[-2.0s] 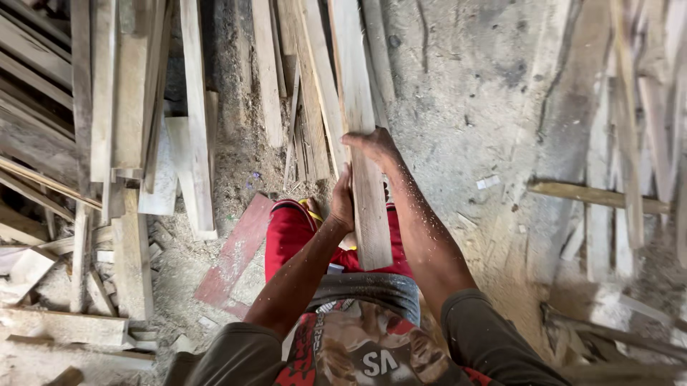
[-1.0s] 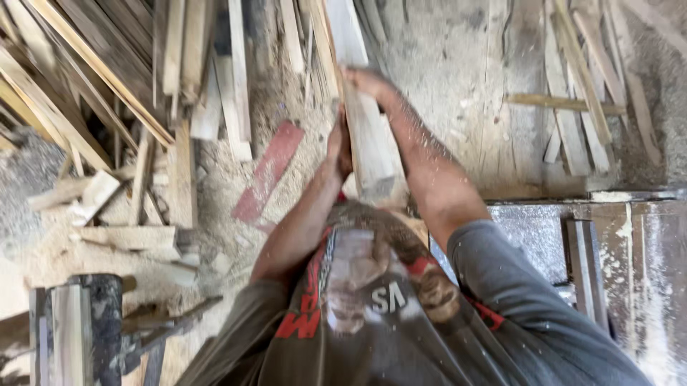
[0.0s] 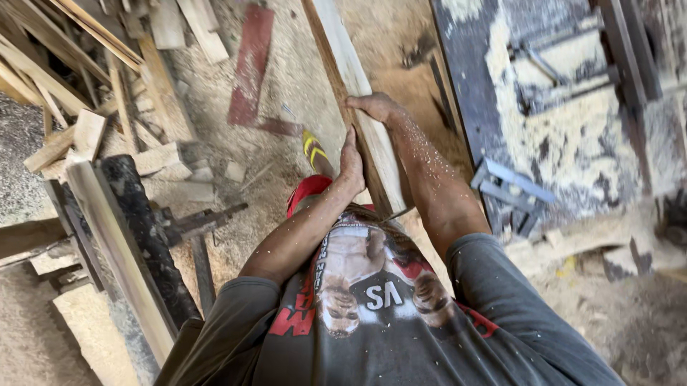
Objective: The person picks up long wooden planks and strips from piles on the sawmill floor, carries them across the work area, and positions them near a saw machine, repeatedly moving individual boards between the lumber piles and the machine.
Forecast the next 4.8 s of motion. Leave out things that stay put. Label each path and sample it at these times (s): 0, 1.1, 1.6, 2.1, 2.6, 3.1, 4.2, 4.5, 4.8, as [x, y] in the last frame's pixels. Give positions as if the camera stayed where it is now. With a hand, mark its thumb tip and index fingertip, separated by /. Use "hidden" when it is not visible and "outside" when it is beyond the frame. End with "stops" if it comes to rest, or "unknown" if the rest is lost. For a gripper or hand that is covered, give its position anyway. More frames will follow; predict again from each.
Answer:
long pale wooden plank: [352, 86] [373, 141] [364, 97] [377, 103] [366, 75] [382, 104] [543, 347] outside outside
left hand: [349, 124]/[372, 124] [404, 209]/[401, 210] [369, 154]/[369, 163] [353, 22]/[332, 50] [364, 19]/[353, 39] [381, 48]/[375, 58] [539, 294]/[530, 285] [567, 356]/[556, 348] outside
right hand: [342, 102]/[351, 108] [387, 123]/[422, 124] [363, 134]/[376, 127] [381, 143]/[389, 142] [372, 103]/[399, 111] [388, 146]/[405, 131] outside outside outside

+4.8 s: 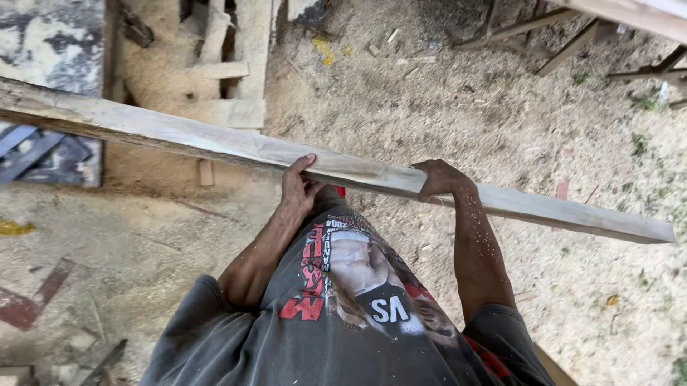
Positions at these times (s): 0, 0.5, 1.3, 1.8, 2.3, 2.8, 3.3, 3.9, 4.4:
long pale wooden plank: [333, 166] [390, 99] [312, 24] [268, 7] [330, 28] [395, 46] [454, 62] [498, 65] [534, 91]
left hand: [309, 158]/[311, 157] [379, 88]/[377, 92] [343, 56]/[357, 54] [290, 3]/[299, 33] [348, 19]/[350, 33] [392, 44]/[399, 49] [468, 62]/[464, 70] [507, 70]/[493, 75] [548, 97]/[531, 102]
right hand: [426, 201]/[413, 170] [483, 132]/[470, 100] [375, 45]/[363, 18] outside [351, 20]/[350, 35] [457, 36]/[445, 63] [524, 67]/[514, 83] [575, 62]/[553, 86] [608, 91]/[594, 114]

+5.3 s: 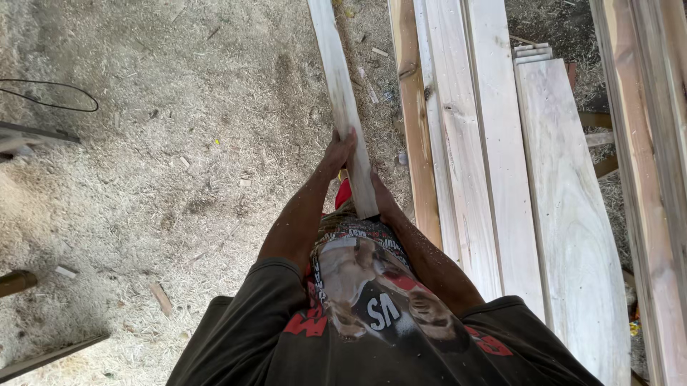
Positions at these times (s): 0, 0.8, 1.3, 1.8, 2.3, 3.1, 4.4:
long pale wooden plank: [342, 102] [340, 90] [340, 87] [342, 86] [337, 75] [331, 65] [324, 45]
left hand: [355, 128]/[343, 126] [355, 117]/[354, 124] [353, 120]/[350, 133] [354, 115]/[350, 129] [349, 107]/[345, 121] [342, 96]/[337, 110] [336, 89]/[336, 102]
right hand: [374, 167]/[351, 175] [372, 155]/[364, 179] [357, 176]/[370, 147] [362, 160]/[368, 148] [365, 141]/[359, 158] [360, 130]/[353, 158] [344, 124]/[352, 129]

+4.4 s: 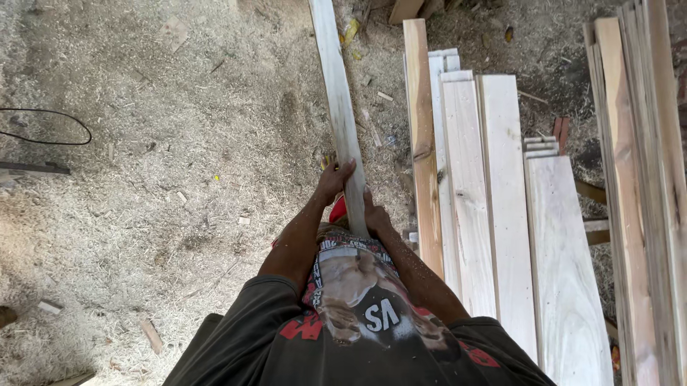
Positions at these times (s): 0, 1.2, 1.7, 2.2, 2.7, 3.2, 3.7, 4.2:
long pale wooden plank: [340, 113] [338, 101] [337, 91] [334, 81] [332, 70] [330, 58] [327, 43] [324, 34]
left hand: [352, 160]/[348, 164] [347, 141]/[343, 149] [344, 129]/[337, 138] [342, 119]/[336, 128] [340, 110]/[334, 121] [339, 99]/[334, 110] [337, 86]/[332, 97] [332, 76]/[328, 89]
right hand: [357, 193]/[363, 189] [363, 171]/[358, 198] [361, 159]/[357, 188] [358, 148]/[355, 179] [358, 140]/[352, 173] [355, 129]/[347, 161] [352, 115]/[345, 149] [348, 107]/[341, 140]

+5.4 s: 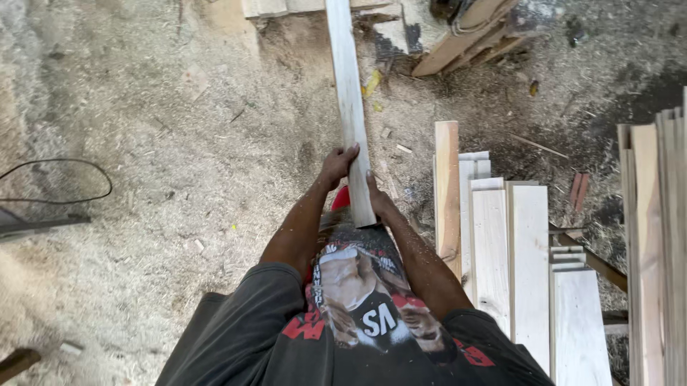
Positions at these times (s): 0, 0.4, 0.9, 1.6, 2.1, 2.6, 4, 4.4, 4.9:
long pale wooden plank: [351, 109] [348, 104] [349, 97] [346, 81] [343, 58] [341, 41] outside outside outside
left hand: [357, 144]/[352, 152] [357, 147]/[356, 155] [355, 145]/[355, 152] [353, 126]/[350, 135] [351, 104]/[346, 115] [349, 86]/[345, 99] [346, 48]/[344, 64] [346, 39]/[344, 56] [342, 24]/[340, 42]
right hand: [370, 173]/[355, 195] [370, 176]/[358, 202] [369, 172]/[359, 197] [366, 154]/[360, 180] [362, 132]/[357, 162] [360, 114]/[354, 148] [356, 75]/[349, 110] [355, 67]/[349, 104] [352, 52]/[343, 90]

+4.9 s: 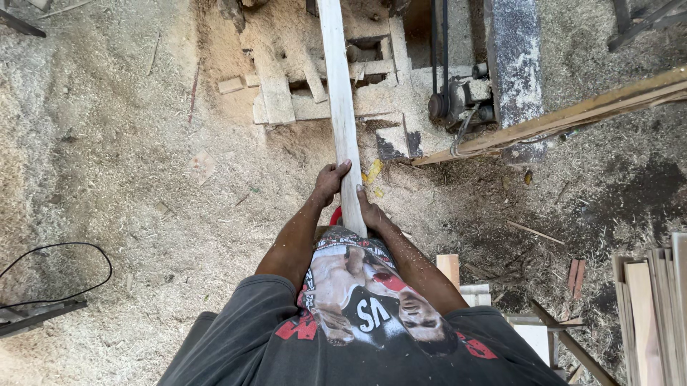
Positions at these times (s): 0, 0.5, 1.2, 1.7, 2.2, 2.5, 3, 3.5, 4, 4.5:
long pale wooden plank: [342, 113] [341, 115] [342, 115] [341, 106] [340, 90] [340, 85] [338, 70] [336, 57] [334, 43] [329, 6]
left hand: [349, 158]/[346, 165] [349, 156]/[341, 164] [351, 162]/[344, 168] [350, 153]/[342, 160] [348, 139]/[340, 147] [348, 132]/[341, 141] [347, 120]/[341, 130] [345, 105]/[336, 116] [342, 88]/[334, 102] [289, 86]/[291, 99]
right hand: [358, 184]/[348, 208] [355, 182]/[346, 207] [359, 190]/[357, 217] [357, 179]/[352, 204] [357, 163]/[347, 188] [357, 156]/[348, 182] [356, 144]/[346, 169] [353, 128]/[344, 157] [349, 111]/[339, 140] [330, 71]/[343, 60]

